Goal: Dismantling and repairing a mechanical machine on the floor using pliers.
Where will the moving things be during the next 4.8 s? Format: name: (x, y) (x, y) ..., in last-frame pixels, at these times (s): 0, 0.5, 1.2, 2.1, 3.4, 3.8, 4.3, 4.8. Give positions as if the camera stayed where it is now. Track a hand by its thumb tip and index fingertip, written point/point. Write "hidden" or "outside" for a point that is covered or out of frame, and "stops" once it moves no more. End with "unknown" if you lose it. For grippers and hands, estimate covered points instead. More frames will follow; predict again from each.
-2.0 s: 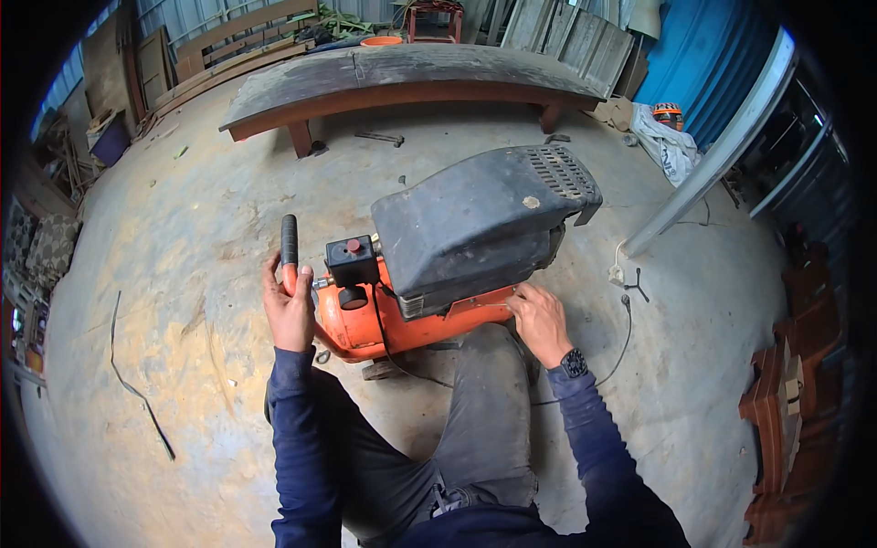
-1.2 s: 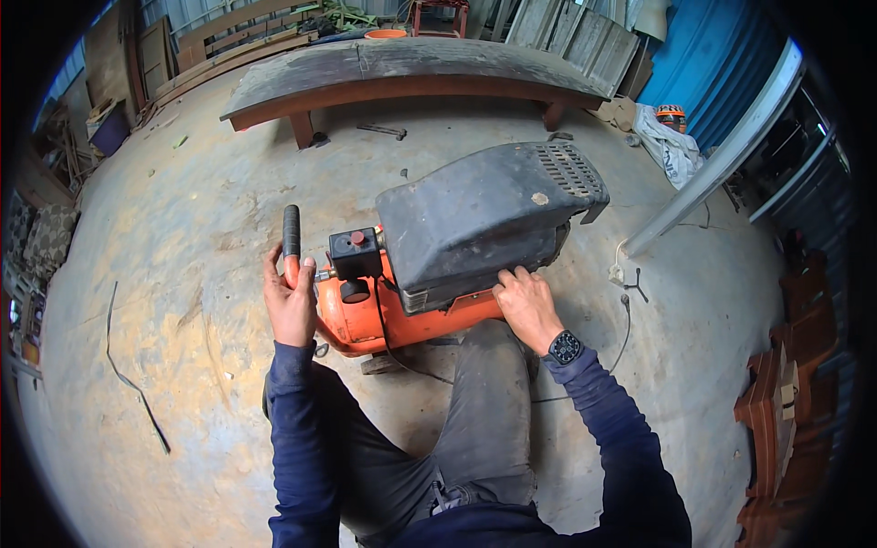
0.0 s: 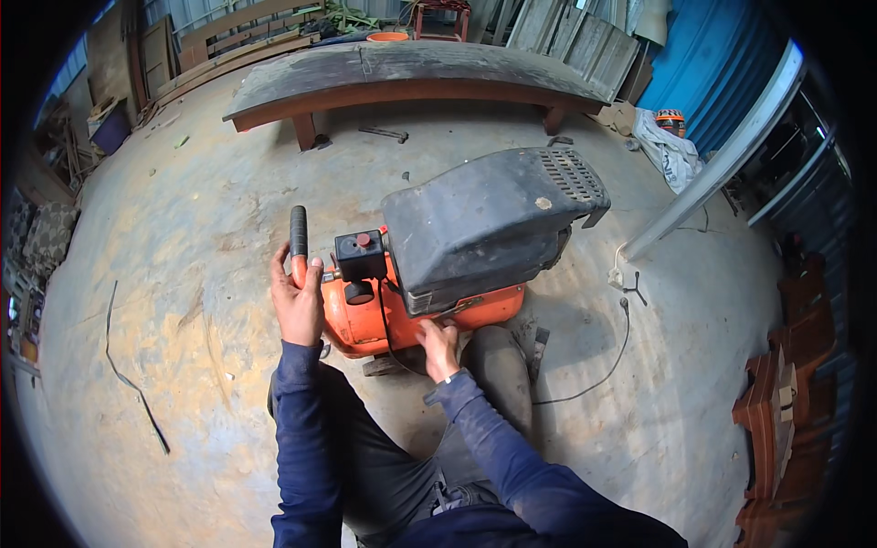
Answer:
flat metal wrench: (451, 312) (452, 296) hidden (475, 317) (503, 293) (479, 314) (445, 319) (442, 302)
right hand: (419, 320)/(435, 313) (433, 299)/(455, 287) (464, 285)/(484, 276) (473, 329)/(484, 322) (526, 294)/(529, 292) (465, 335)/(483, 328) (402, 339)/(413, 338) (417, 311)/(431, 308)

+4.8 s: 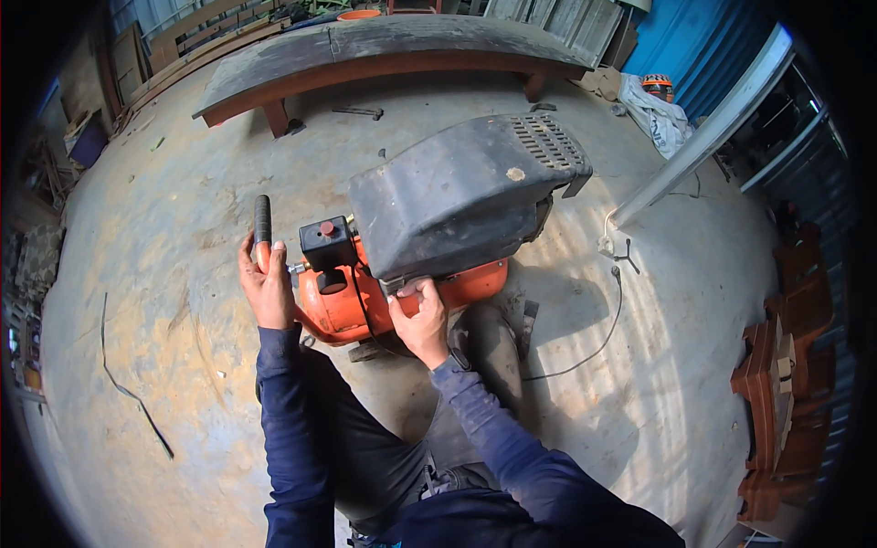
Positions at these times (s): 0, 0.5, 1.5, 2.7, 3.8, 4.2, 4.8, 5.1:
flat metal wrench: (418, 285) (456, 303) (518, 333) (471, 277) (425, 291) (450, 284) (477, 276) (444, 306)
right hand: (392, 296)/(407, 293) (399, 303)/(398, 296) (513, 361)/(508, 348) (499, 275)/(493, 271) (408, 296)/(421, 284) (410, 285)/(420, 280) (503, 267)/(512, 265) (454, 300)/(455, 296)

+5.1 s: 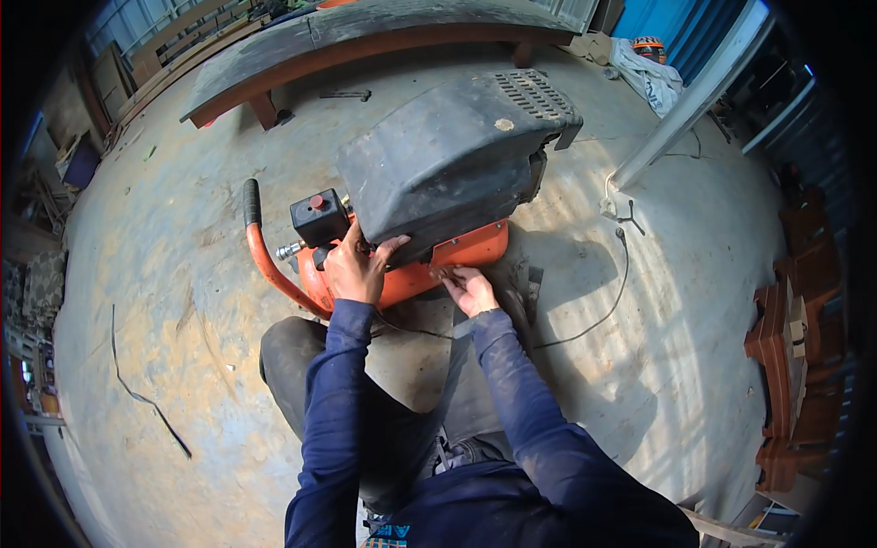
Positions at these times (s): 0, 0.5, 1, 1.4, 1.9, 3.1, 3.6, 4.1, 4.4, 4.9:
flat metal wrench: (448, 275) (469, 275) (463, 276) (484, 305) (508, 295) (523, 202) (490, 215) (535, 192) (544, 240) (571, 296)
left hand: (400, 238)/(373, 219) (399, 240)/(376, 226) (400, 243)/(378, 227) (393, 241)/(377, 228) (366, 259)/(377, 256) (367, 250)/(388, 245) (367, 252)/(388, 247) (365, 252)/(387, 249) (362, 254)/(386, 253) (373, 248)/(394, 251)
right hand: (458, 268)/(458, 264) (462, 249)/(464, 247) (459, 247)/(460, 242) (496, 290)/(493, 275) (526, 305)/(528, 302) (514, 193)/(517, 200) (516, 201)/(520, 202) (513, 195)/(509, 203) (541, 245)/(540, 252) (562, 307)/(560, 311)

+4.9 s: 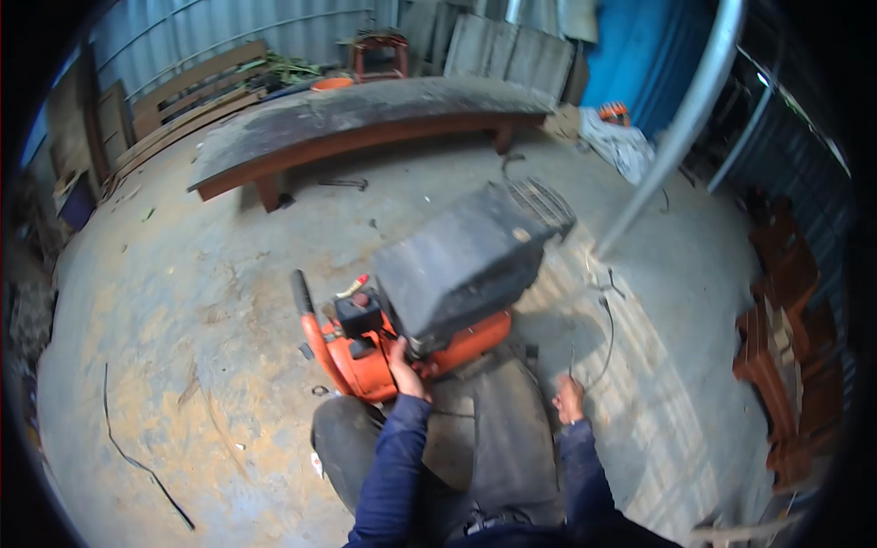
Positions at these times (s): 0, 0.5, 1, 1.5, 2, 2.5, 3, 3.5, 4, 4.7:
flat metal wrench: (571, 364) (572, 386) (542, 301) (515, 239) (515, 239) (515, 239) (510, 247) hidden hidden hidden
red-handled pliers: hidden hidden (514, 197) (514, 197) (506, 202) (532, 248) (541, 276) (541, 276) (543, 295) (547, 346)
left hand: (399, 338)/(416, 340) (399, 348)/(414, 351) (342, 374)/(349, 365) (349, 396)/(350, 388) (338, 380)/(334, 376) (360, 375)/(354, 374) (364, 397)/(356, 396) (378, 380)/(370, 375) (396, 359)/(407, 358) (436, 351)/(427, 345)
right hand: (562, 375)/(561, 379) (584, 377)/(579, 375) (545, 322)/(545, 322) (503, 240)/(508, 240) (496, 221)/(496, 216) (527, 280)/(528, 275) (500, 260)/(504, 257) (518, 300)/(524, 301) (535, 301)/(535, 295) (552, 349)/(538, 340)

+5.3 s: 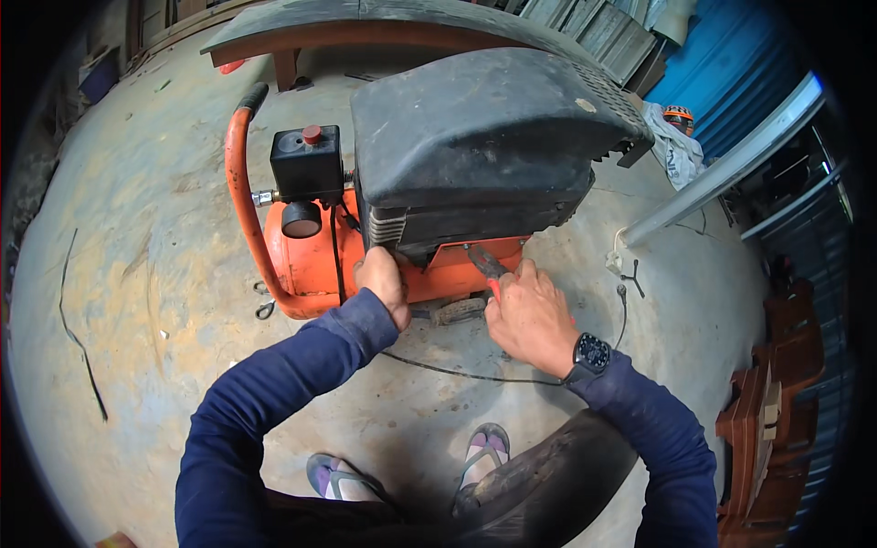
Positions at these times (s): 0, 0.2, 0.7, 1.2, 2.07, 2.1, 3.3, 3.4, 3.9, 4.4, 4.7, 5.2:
red-handled pliers: (495, 278) (489, 280) (501, 297) (596, 251) (583, 248) (583, 248) (584, 252) (584, 247) (577, 247) (571, 247) (569, 249) (574, 266)
right hand: (498, 304)/(511, 294) (484, 307)/(499, 296) (499, 305)/(507, 326) (584, 264)/(596, 265) (574, 263)/(590, 269) (574, 263)/(589, 269) (578, 261)/(594, 274) (580, 259)/(594, 269) (579, 262)/(585, 266) (566, 265)/(572, 273) (558, 262)/(566, 286) (578, 291)/(586, 285)

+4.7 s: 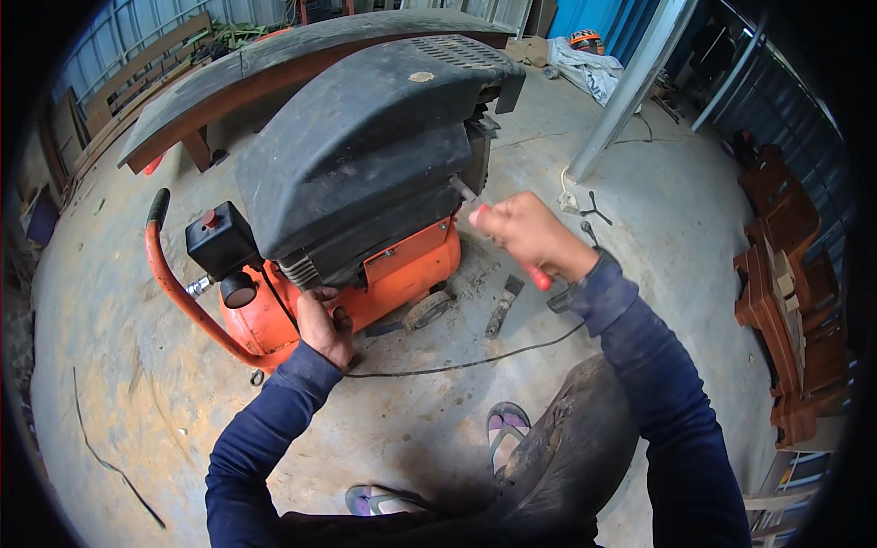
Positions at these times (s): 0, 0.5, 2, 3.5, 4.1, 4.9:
red-handled pliers: (484, 214) (497, 228) (497, 212) (499, 223) (489, 217) (487, 213)
left hand: (322, 289)/(329, 288) (325, 290)/(330, 285) (327, 286)/(332, 287) (344, 287)/(353, 288) (489, 222)/(511, 251) (504, 193)/(521, 218)
right hand: (480, 230)/(499, 250) (511, 251)/(518, 241) (523, 260)/(511, 218) (512, 238)/(518, 217) (511, 229)/(519, 220) (519, 228)/(517, 218)

